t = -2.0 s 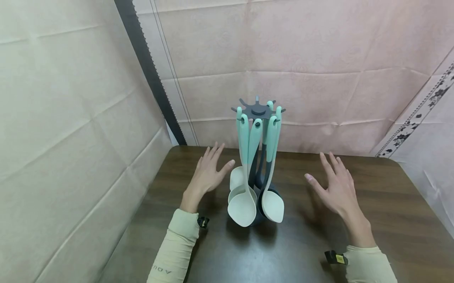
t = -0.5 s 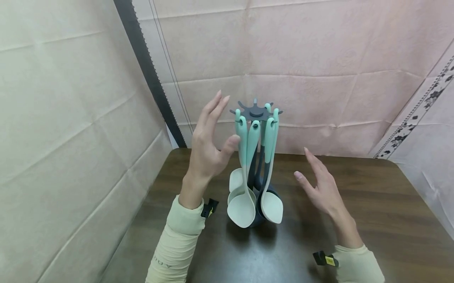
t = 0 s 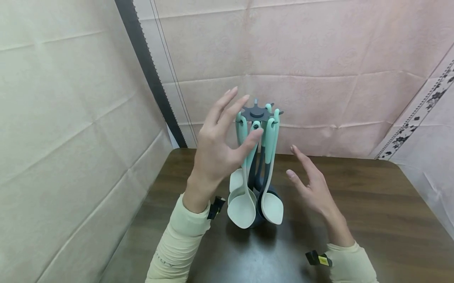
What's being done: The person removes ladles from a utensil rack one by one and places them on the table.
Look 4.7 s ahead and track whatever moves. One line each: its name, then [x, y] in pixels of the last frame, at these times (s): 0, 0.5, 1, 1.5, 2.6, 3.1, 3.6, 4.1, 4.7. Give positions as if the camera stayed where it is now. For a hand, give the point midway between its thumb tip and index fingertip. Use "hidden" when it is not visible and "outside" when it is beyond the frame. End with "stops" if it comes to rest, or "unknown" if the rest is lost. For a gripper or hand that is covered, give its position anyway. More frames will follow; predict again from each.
dark gray rotating utensil rack: [255, 167] [255, 167] [258, 174] [261, 173] [248, 162] stops
left hand: [252, 116] [269, 111] [273, 111] [270, 111] [256, 113] stops
right hand: [290, 160] [279, 153] [267, 158] [263, 160] [265, 162] [264, 162] [265, 161] [268, 161] [270, 160]

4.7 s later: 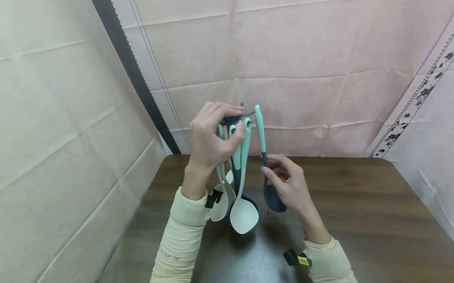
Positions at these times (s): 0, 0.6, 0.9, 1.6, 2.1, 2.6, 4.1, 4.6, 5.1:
dark ladle with mint handle: [265, 160] [267, 161] [269, 162] [278, 161] [285, 158] [288, 159] [324, 155] [338, 158] [348, 159]
right hand: [262, 165] [264, 167] [266, 168] [274, 165] [281, 163] [285, 163] [321, 155] [334, 156] [346, 157]

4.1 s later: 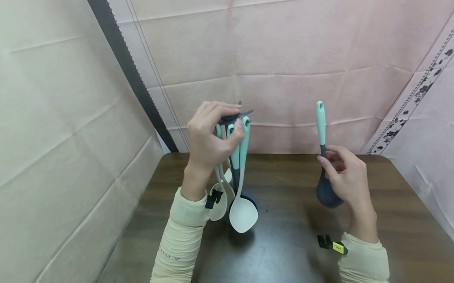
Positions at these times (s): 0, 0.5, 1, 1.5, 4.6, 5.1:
dark ladle with mint handle: [323, 153] [332, 155] [324, 159] [331, 174] hidden [365, 216]
right hand: [320, 153] [333, 155] [346, 155] [361, 166] unknown

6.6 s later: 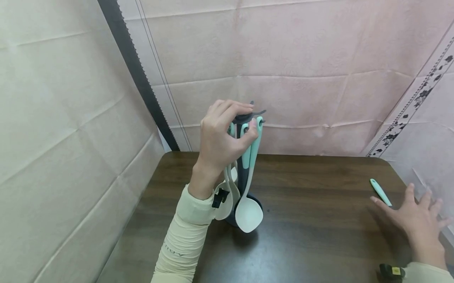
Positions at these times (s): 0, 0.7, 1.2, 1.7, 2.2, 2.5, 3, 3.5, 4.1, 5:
right hand: [394, 191] [396, 189] [395, 185] [390, 178] [383, 170] [376, 165] [356, 157] [336, 154] [322, 150] [284, 156]

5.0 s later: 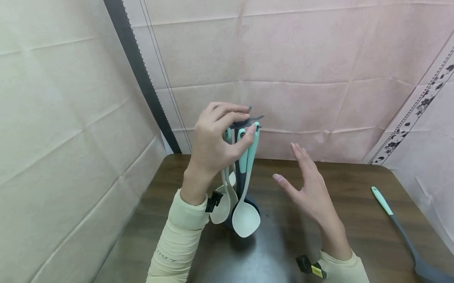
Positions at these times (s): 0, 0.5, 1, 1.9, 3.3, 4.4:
dark gray rotating utensil rack: [240, 174] [241, 187] [241, 188] [231, 167] [233, 165] [228, 166]
white ladle with mint handle: hidden hidden hidden [235, 155] [241, 149] [243, 160]
left hand: [249, 123] [254, 117] [251, 119] [234, 119] [221, 113] [214, 107]
right hand: [282, 160] [281, 160] [280, 162] [269, 166] [258, 169] [245, 165]

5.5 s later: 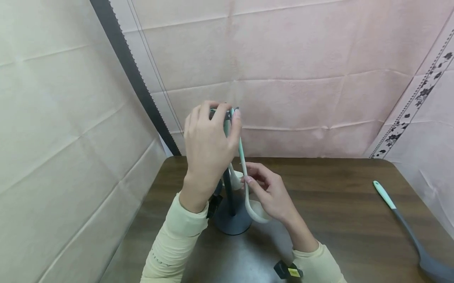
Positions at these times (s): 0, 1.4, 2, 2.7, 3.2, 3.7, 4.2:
dark gray rotating utensil rack: [228, 181] [221, 175] [221, 173] [220, 169] [218, 163] stops
white ladle with mint handle: [244, 167] [244, 166] [245, 166] [250, 165] [251, 166] [260, 165] [268, 163]
left hand: [232, 111] [223, 110] [222, 110] [219, 113] [213, 113] stops
right hand: [241, 173] [242, 174] [244, 172] [248, 170] [249, 170] [256, 170] [263, 167]

